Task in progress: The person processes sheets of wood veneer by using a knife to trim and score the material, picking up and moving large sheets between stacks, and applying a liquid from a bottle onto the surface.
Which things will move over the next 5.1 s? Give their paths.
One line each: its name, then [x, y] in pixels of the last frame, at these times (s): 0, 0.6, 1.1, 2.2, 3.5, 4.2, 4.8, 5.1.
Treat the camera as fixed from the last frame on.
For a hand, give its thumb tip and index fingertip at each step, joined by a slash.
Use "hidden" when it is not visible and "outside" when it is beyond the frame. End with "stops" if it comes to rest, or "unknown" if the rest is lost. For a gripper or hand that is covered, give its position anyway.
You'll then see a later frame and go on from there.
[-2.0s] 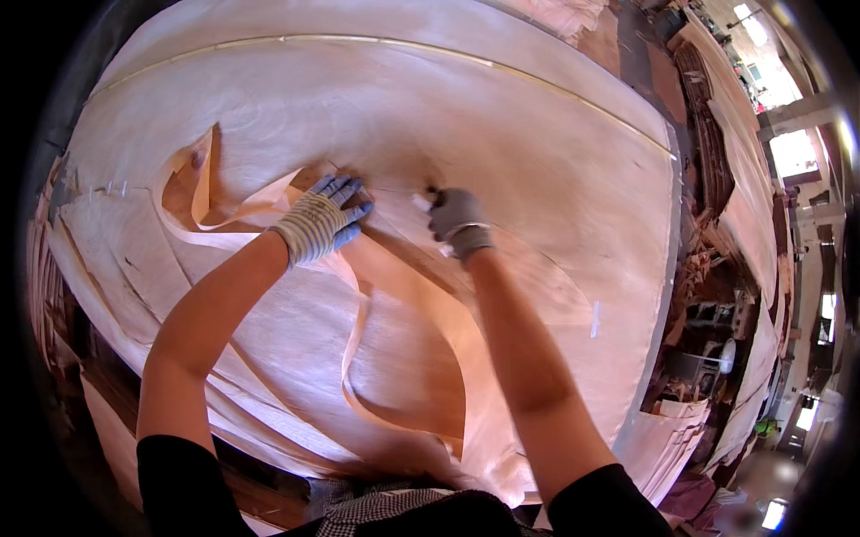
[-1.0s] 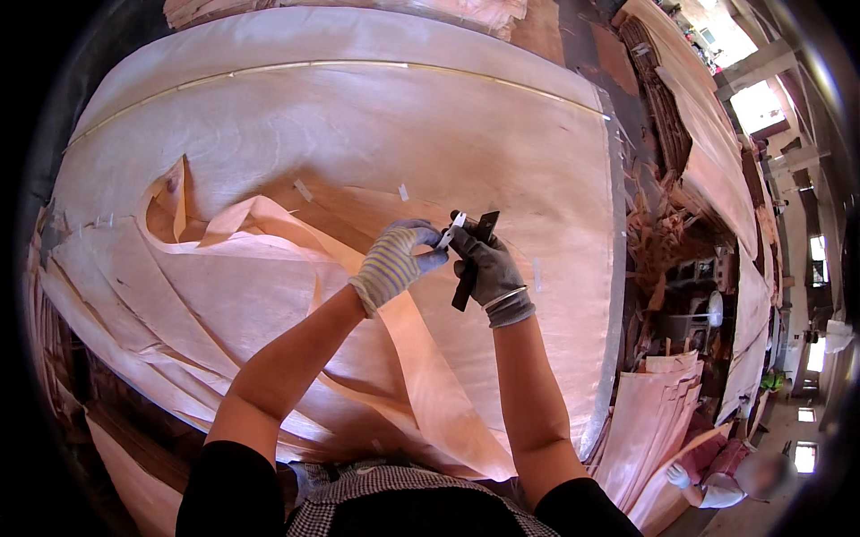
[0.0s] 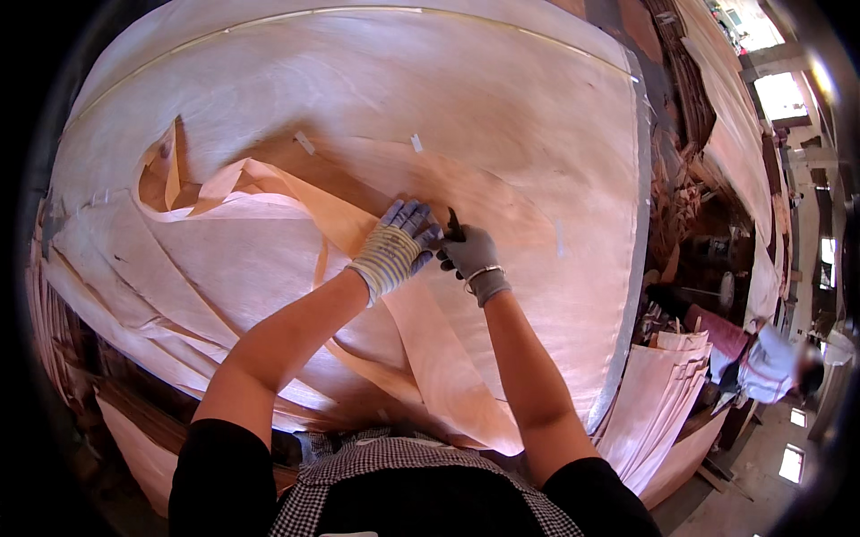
black knife: [454, 226] [507, 237] [539, 212] [523, 219] [304, 405] [130, 367] [62, 342] [51, 299]
long curled veneer strips: [343, 226] [343, 226] [343, 226] [376, 269] [162, 530] [127, 505] hidden hidden
left hand: [427, 251]/[434, 226] [479, 262]/[492, 243] [510, 203]/[520, 178] [363, 276]/[371, 260] outside unknown
right hand: [438, 239]/[444, 242] [506, 242]/[514, 241] [523, 192]/[522, 197] [514, 218]/[512, 228] [296, 410]/[297, 405] [130, 375]/[133, 370] [63, 347]/[64, 344] [52, 304]/[54, 304]

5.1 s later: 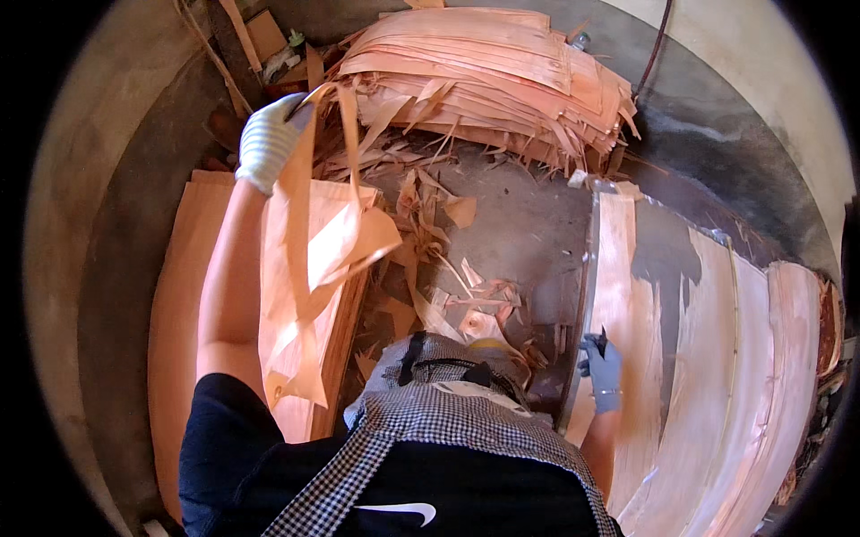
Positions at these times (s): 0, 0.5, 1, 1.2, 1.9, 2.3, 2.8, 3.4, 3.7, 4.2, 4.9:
black knife: [598, 344] [608, 184] [576, 113] [573, 102] [568, 37] [595, 88] [578, 92] [599, 112] [600, 105] [595, 44] [616, 117]
long curled veneer strips: [298, 242] [375, 64] [373, 2] outside outside stops
veneer sheet with two small knots: [450, 40] [450, 40] [450, 40] [450, 40] [526, 19] [516, 43] [515, 37] [521, 36] [530, 29] outside outside
veneer sheet with cracked patch: hidden hidden hidden hidden [555, 53] [555, 53] [555, 53] [552, 75] [556, 74] [556, 33] [543, 54]
left hand: [307, 105]/[301, 96] outside outside outside [509, 64]/[517, 56] [504, 55]/[507, 41] [488, 43]/[496, 41] [489, 57]/[494, 46] [493, 54]/[496, 42] [520, 58]/[528, 51] [504, 53]/[509, 40]
right hand: [588, 341]/[585, 336] [602, 185]/[599, 185] [571, 110]/[570, 113] [569, 98]/[570, 103] [560, 28]/[558, 33] [586, 82]/[588, 86] [570, 88]/[569, 88] [593, 106]/[595, 114] [591, 97]/[596, 109] [595, 30]/[594, 37] [614, 114]/[615, 116]

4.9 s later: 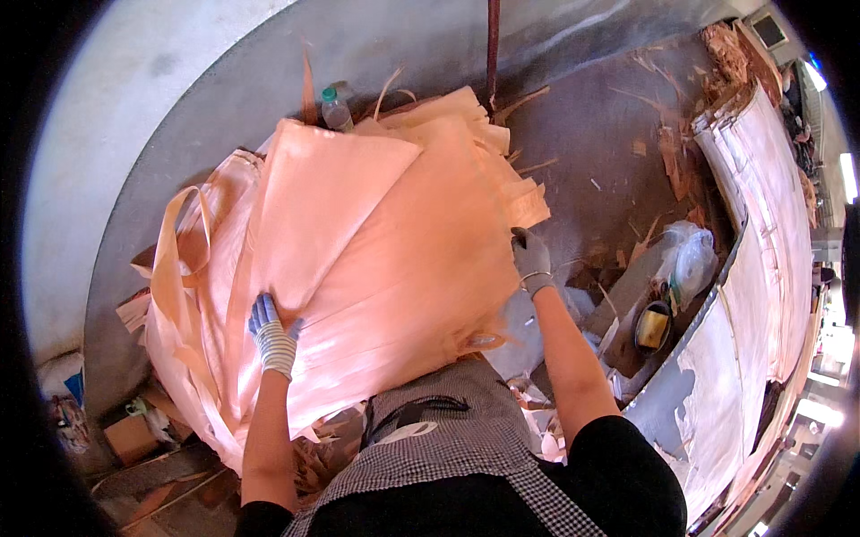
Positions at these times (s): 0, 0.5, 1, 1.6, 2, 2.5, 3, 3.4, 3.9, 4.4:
black knife: [519, 236] [469, 155] [447, 130] hidden hidden outside outside [650, 516] [655, 501] [634, 502]
veneer sheet with cracked patch: [316, 215] [292, 179] [228, 179] [311, 193] [343, 220] [343, 220] [343, 220] [343, 220] [343, 220] hidden
veneer sheet with red knot: [410, 275] [410, 275] [326, 280] [606, 243] [735, 429] [705, 503] outside [724, 407] [675, 410] [643, 411]
left hand: [291, 323]/[266, 294] [239, 320]/[231, 304] [182, 322]/[173, 309] [262, 316]/[251, 296] [487, 415]/[495, 367] outside unknown
right hand: [514, 236]/[514, 229] [436, 152]/[429, 141] [447, 131]/[449, 126] unknown

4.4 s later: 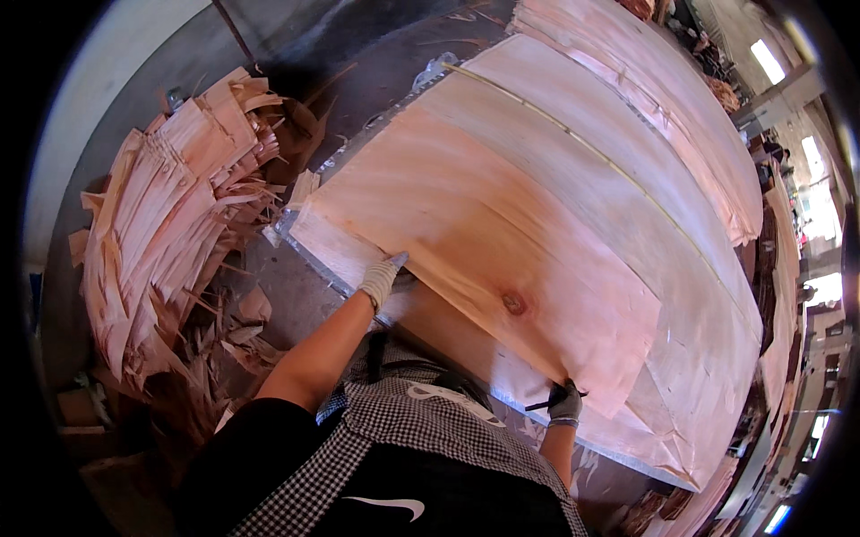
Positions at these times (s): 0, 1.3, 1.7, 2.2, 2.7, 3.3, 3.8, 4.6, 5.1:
black knife: [554, 400] [570, 428] [544, 309] [560, 302] [417, 119] [535, 200] [583, 246] [519, 321] [371, 236]
veneer sheet with red knot: [490, 262] [484, 277] [467, 277] stops
left hand: [402, 254]/[403, 255] [376, 262]/[376, 274] [381, 251]/[379, 233] [420, 139]/[418, 132] [408, 130]/[404, 116] [415, 129]/[412, 120] [513, 201]/[517, 190] [400, 247]/[400, 236] [314, 215]/[323, 207]
right hand: [568, 379]/[567, 373] [575, 401]/[570, 406] [542, 311]/[540, 314] [551, 302]/[550, 310] [421, 127]/[430, 126] [532, 196]/[532, 187] [586, 250]/[588, 246] [518, 322]/[517, 315] [370, 244]/[376, 241]

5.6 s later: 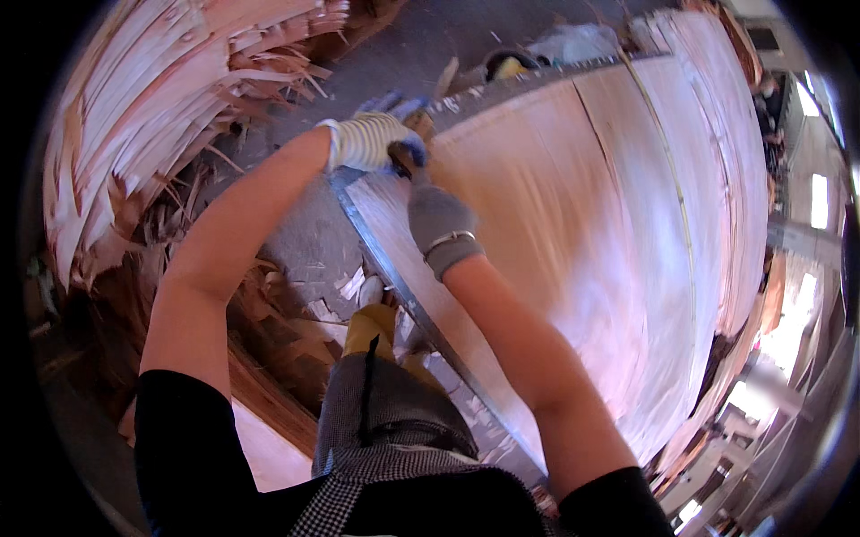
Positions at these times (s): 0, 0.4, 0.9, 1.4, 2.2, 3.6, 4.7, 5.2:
black knife: [407, 164] [482, 309] [504, 324] [567, 347] [645, 364] hidden [355, 292] [419, 127]
tapered veneer offcut: hidden hidden hidden hidden hidden [506, 472] [63, 140] hidden
left hand: [393, 170]/[418, 160] [399, 162]/[419, 148] [515, 291]/[529, 273] [581, 338]/[598, 321] [578, 339]/[592, 324] [518, 482]/[522, 469] unknown
right hand: [419, 196]/[426, 183] [491, 326]/[497, 319] [518, 339]/[520, 329] [574, 357]/[574, 352] [640, 372]/[645, 368] [539, 456]/[548, 452] [336, 303]/[340, 274] [414, 132]/[429, 118]

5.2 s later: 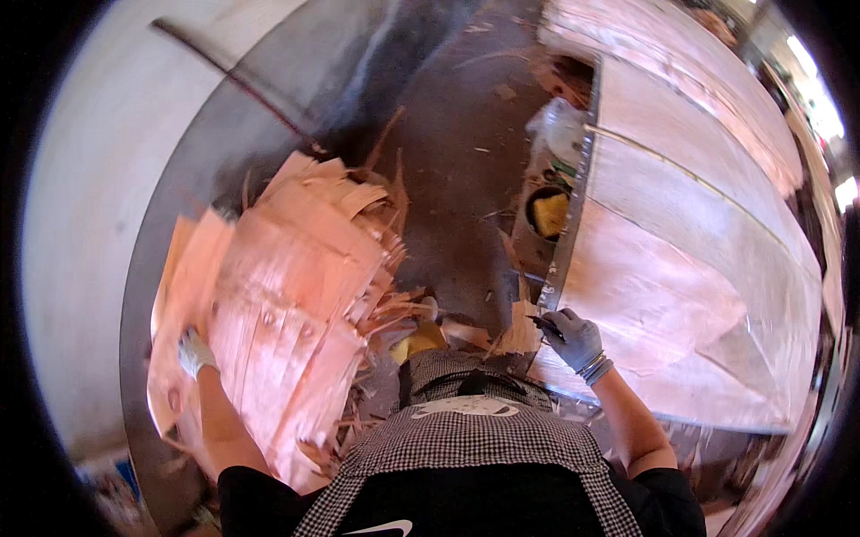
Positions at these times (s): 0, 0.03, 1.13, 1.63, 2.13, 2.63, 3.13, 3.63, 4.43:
black knife: [548, 326] [549, 324] hidden hidden [510, 160] [517, 183] hidden hidden [540, 328]
long white tape strip: hidden hidden hidden [539, 116] [559, 68] [575, 88] [571, 125] stops
left hand: [197, 341]/[187, 327] [204, 330]/[194, 318] [492, 157]/[489, 157] [528, 143]/[530, 140] [520, 140]/[520, 148] [536, 140]/[538, 152] [528, 206]/[547, 214] [515, 223]/[536, 231] [551, 254]/[549, 252]
right hand: [548, 331]/[550, 318] [549, 329]/[551, 316] [529, 317]/[541, 301] [495, 210]/[502, 208] [507, 154]/[513, 158] [514, 178]/[514, 180] [546, 237]/[550, 249] [413, 362]/[414, 370] [571, 322]/[567, 322]

